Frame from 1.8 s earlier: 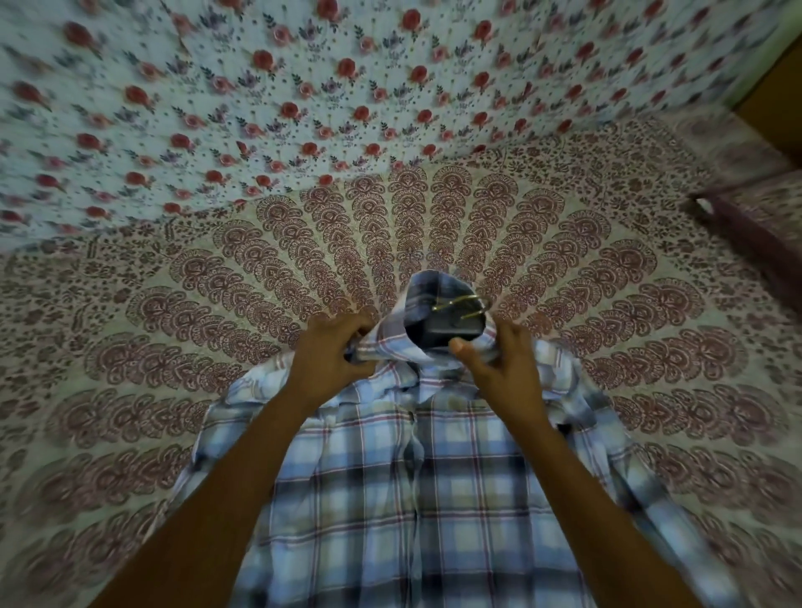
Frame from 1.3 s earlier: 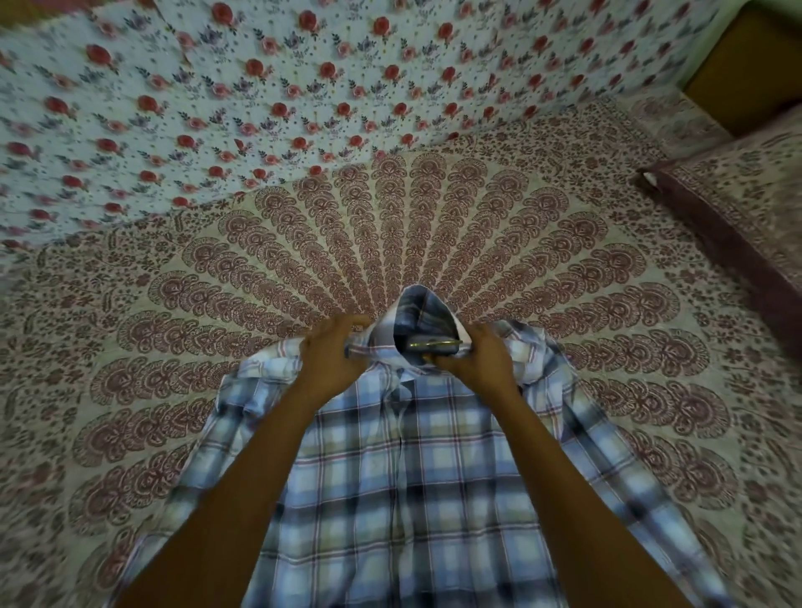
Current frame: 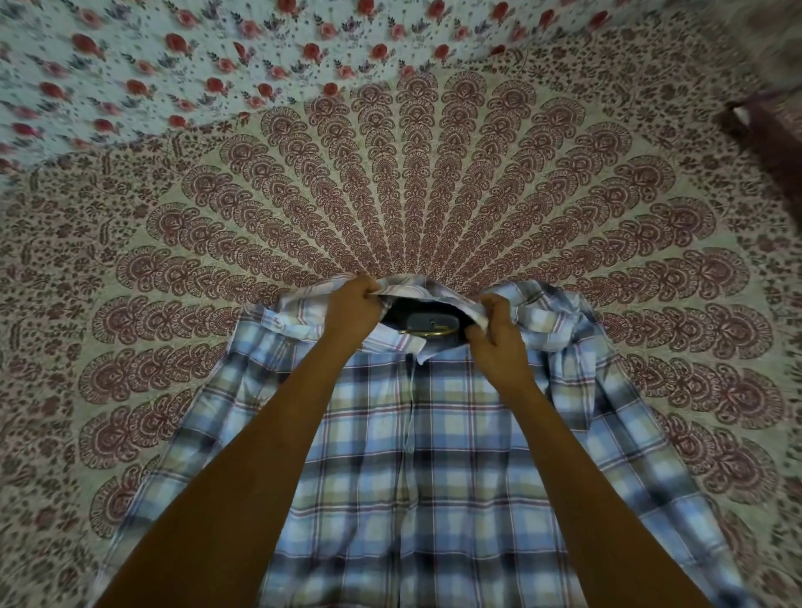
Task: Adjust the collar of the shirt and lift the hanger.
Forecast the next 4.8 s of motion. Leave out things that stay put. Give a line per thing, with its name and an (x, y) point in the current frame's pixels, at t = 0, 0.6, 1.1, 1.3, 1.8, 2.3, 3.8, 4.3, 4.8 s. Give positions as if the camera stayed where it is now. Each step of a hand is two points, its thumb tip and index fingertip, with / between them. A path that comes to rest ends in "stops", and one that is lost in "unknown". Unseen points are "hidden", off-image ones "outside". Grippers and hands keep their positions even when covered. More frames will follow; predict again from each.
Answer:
blue plaid shirt: (406, 476) (407, 460) (407, 449) (409, 449) (408, 442) (409, 443) (414, 455) (410, 452) (404, 483)
black hanger with metal hook: (429, 325) (429, 325) (429, 325) (429, 325) (429, 325) (429, 325) (429, 325) (439, 280) (445, 292)
left hand: (370, 298)/(384, 298) (395, 275)/(393, 290) (405, 272)/(400, 292) (407, 267)/(406, 282) (404, 265)/(407, 277) (403, 274)/(408, 287) (399, 270)/(406, 280) (400, 287)/(406, 276) (364, 336)/(374, 324)
right hand: (462, 322)/(477, 302) (489, 299)/(477, 308) (495, 306)/(491, 303) (493, 298)/(494, 313) (505, 307)/(504, 306) (485, 292)/(477, 303) (510, 329)/(493, 326) (445, 301)/(459, 260) (458, 291)/(466, 261)

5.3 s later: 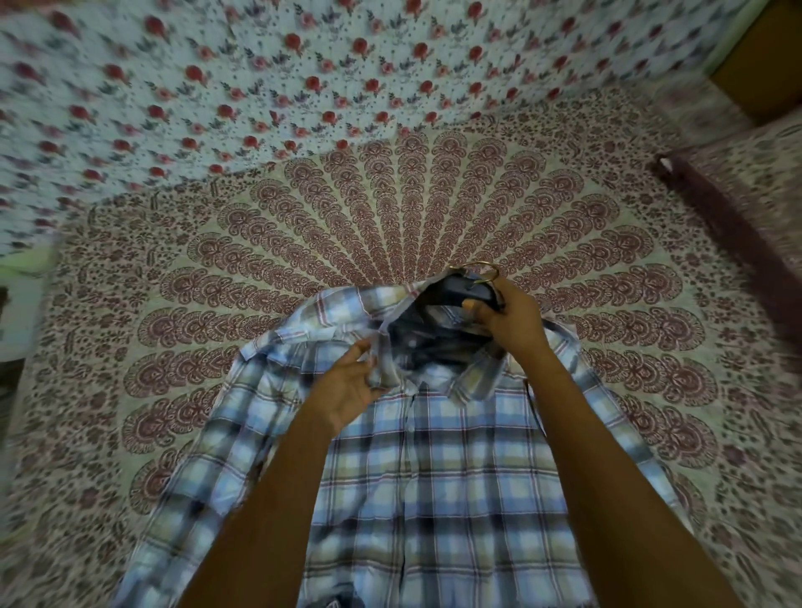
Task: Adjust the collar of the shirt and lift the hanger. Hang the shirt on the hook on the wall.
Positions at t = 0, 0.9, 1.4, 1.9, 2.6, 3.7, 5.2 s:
blue plaid shirt: (409, 483) outside hidden hidden hidden hidden hidden
black hanger with metal hook: (459, 295) (544, 194) hidden hidden hidden hidden hidden
left hand: (389, 357)/(386, 339) (314, 312)/(311, 230) unknown
right hand: (467, 302)/(474, 284) (560, 174)/(597, 45) unknown

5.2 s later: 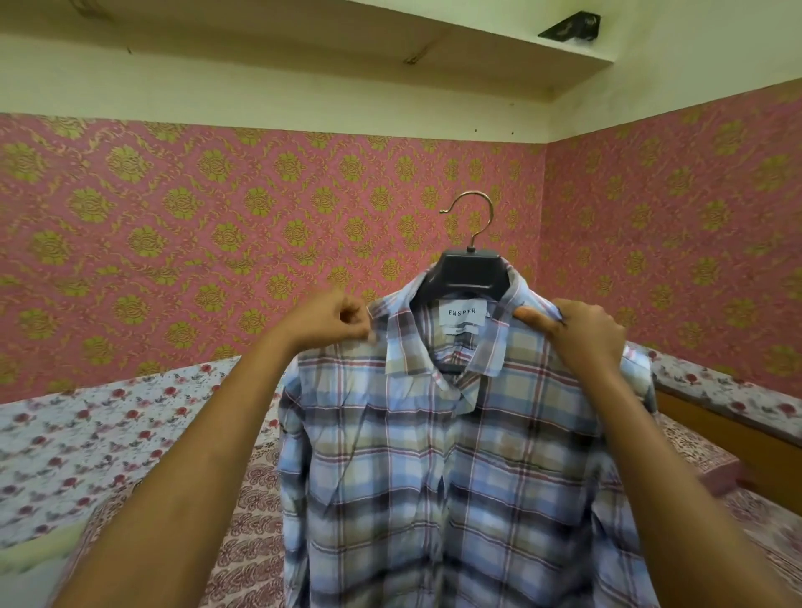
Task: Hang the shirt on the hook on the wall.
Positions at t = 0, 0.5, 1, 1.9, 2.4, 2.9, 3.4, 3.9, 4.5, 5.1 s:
blue plaid shirt: (445, 483) (447, 478) (429, 473) (442, 476) (421, 475) (427, 477) (455, 468) (605, 521) hidden hidden
black hanger with metal hook: (467, 273) (452, 273) (440, 256) (434, 258) (437, 261) (431, 263) (476, 249) (672, 265) hidden hidden
left hand: (369, 333)/(360, 339) (409, 322)/(399, 317) (395, 297)/(366, 306) (387, 302)/(368, 313) (385, 292)/(353, 311) (359, 303)/(360, 273) (419, 283)/(379, 303) (582, 315)/(516, 318) unknown
right hand: (508, 312)/(559, 335) (499, 311)/(550, 325) (599, 333)/(582, 342) (592, 280)/(597, 285) (495, 306)/(535, 314) (492, 304)/(533, 308) (526, 295)/(580, 308) (746, 339)/outside unknown

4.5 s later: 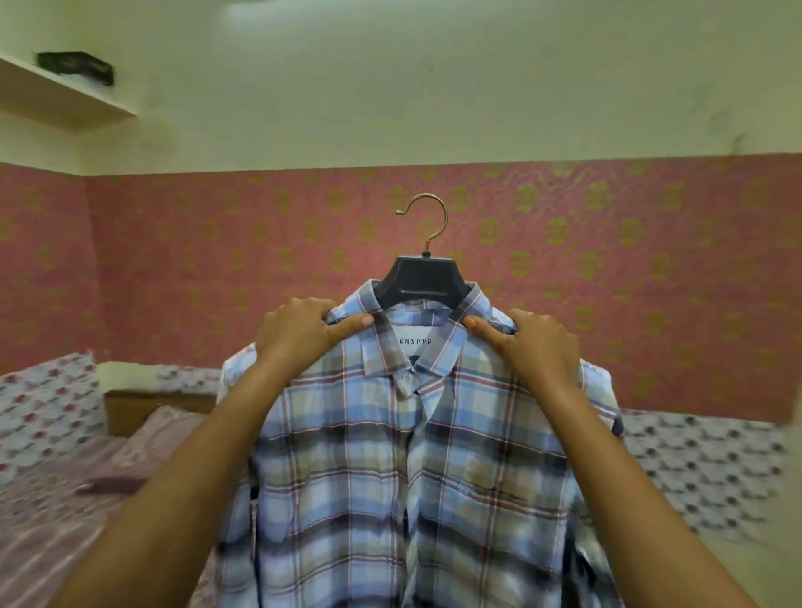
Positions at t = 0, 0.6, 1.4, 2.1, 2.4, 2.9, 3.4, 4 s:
blue plaid shirt: (414, 483) (621, 406) (707, 291) (701, 234) (698, 216) (700, 208) (702, 215) (703, 224)
black hanger with metal hook: (424, 278) (646, 270) (738, 209) (735, 163) (747, 139) (743, 132) (729, 146) (725, 148)
left hand: (371, 322)/(322, 335) (601, 295)/(559, 295) (699, 226)/(664, 229) (704, 174)/(672, 180) (718, 148)/(681, 151) (713, 139)/(677, 145) (701, 155)/(666, 165) (700, 157)/(673, 162)
right hand: (469, 321)/(511, 336) (680, 299)/(722, 325) (763, 232)/(794, 251) (753, 181)/(777, 194) (763, 156)/(783, 172) (761, 142)/(784, 157) (748, 155)/(772, 168) (750, 166)/(759, 162)

